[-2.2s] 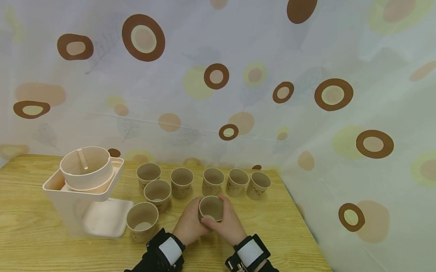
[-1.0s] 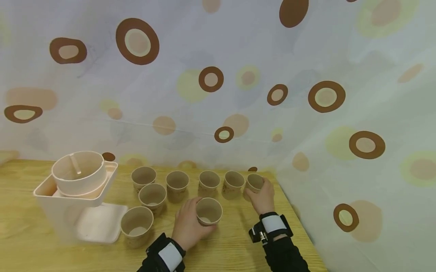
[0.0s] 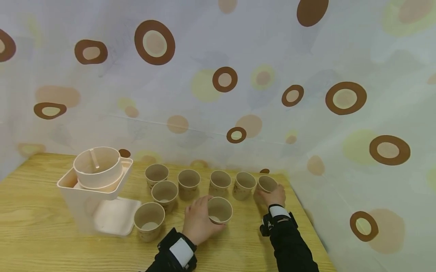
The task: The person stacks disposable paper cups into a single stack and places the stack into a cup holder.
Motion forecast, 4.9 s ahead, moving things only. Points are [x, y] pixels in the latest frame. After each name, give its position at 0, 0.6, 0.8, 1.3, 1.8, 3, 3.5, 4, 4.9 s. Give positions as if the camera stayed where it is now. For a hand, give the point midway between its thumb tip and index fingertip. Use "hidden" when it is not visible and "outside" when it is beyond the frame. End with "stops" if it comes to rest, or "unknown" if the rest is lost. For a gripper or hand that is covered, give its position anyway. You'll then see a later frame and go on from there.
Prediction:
brown paper cup: [266, 187] [275, 188] [272, 187] [247, 191] [235, 194] [222, 201] [221, 204] [220, 206] [219, 208]
right hand: [272, 185] [279, 185] [276, 184] [251, 188] [241, 189] [228, 195] [226, 199] [226, 201] [226, 202]

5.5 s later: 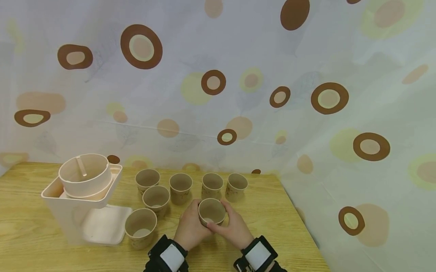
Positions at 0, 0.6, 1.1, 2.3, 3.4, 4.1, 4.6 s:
brown paper cup: [236, 187] [236, 187] [236, 187] [249, 199] [245, 201] [228, 204] [220, 207]
left hand: [216, 211] [217, 212] [217, 212] [212, 221] stops
right hand: [220, 206] [247, 181] [244, 185] [252, 193] [249, 193] [232, 194] [225, 198]

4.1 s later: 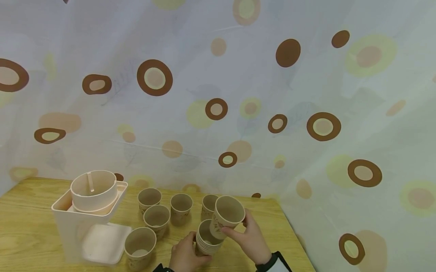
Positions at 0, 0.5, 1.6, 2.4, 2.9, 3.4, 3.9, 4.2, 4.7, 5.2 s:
brown paper cup: [227, 216] [220, 220] [214, 226] [213, 226] [212, 228] [212, 228] stops
right hand: [232, 212] [225, 216] [218, 225] [217, 225] [217, 227] [218, 225] [225, 221] [227, 221] [226, 223] [230, 216]

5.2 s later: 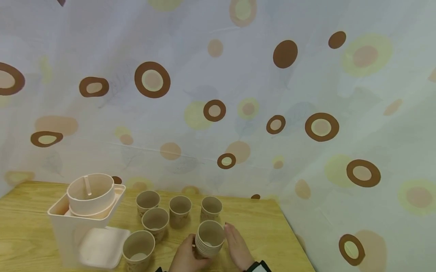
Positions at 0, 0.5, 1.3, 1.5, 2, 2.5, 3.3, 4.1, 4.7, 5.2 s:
brown paper cup: [211, 209] [211, 209] [211, 207] [215, 207] [227, 212] [235, 214] [238, 212] [225, 216] [219, 222] [216, 222]
right hand: [229, 218] [227, 209] [218, 208] [220, 208] [232, 211] [240, 212] [242, 207] [230, 212] [224, 216] [222, 219]

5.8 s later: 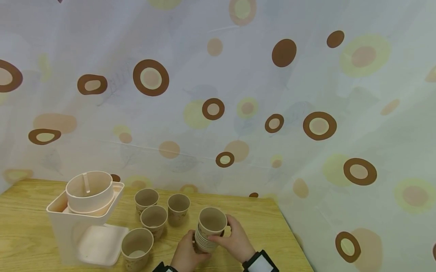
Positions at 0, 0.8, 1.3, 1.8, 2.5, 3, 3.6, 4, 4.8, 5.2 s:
brown paper cup: [137, 248] [137, 248] [137, 248] [137, 248] [137, 248] [137, 248] [139, 245] [140, 245] [161, 228] [183, 213]
right hand: [217, 222] [215, 223] [217, 223] [217, 221] [218, 224] [215, 232] [211, 235] stops

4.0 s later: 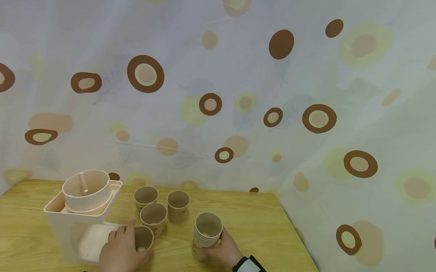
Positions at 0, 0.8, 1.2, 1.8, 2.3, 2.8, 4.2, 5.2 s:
brown paper cup: [140, 243] [160, 225] [182, 211] [206, 201] [210, 206] [211, 212] [213, 219] [213, 222]
left hand: [152, 231] [169, 217] [190, 202] [214, 193] [218, 198] [220, 204] [222, 213] [220, 217]

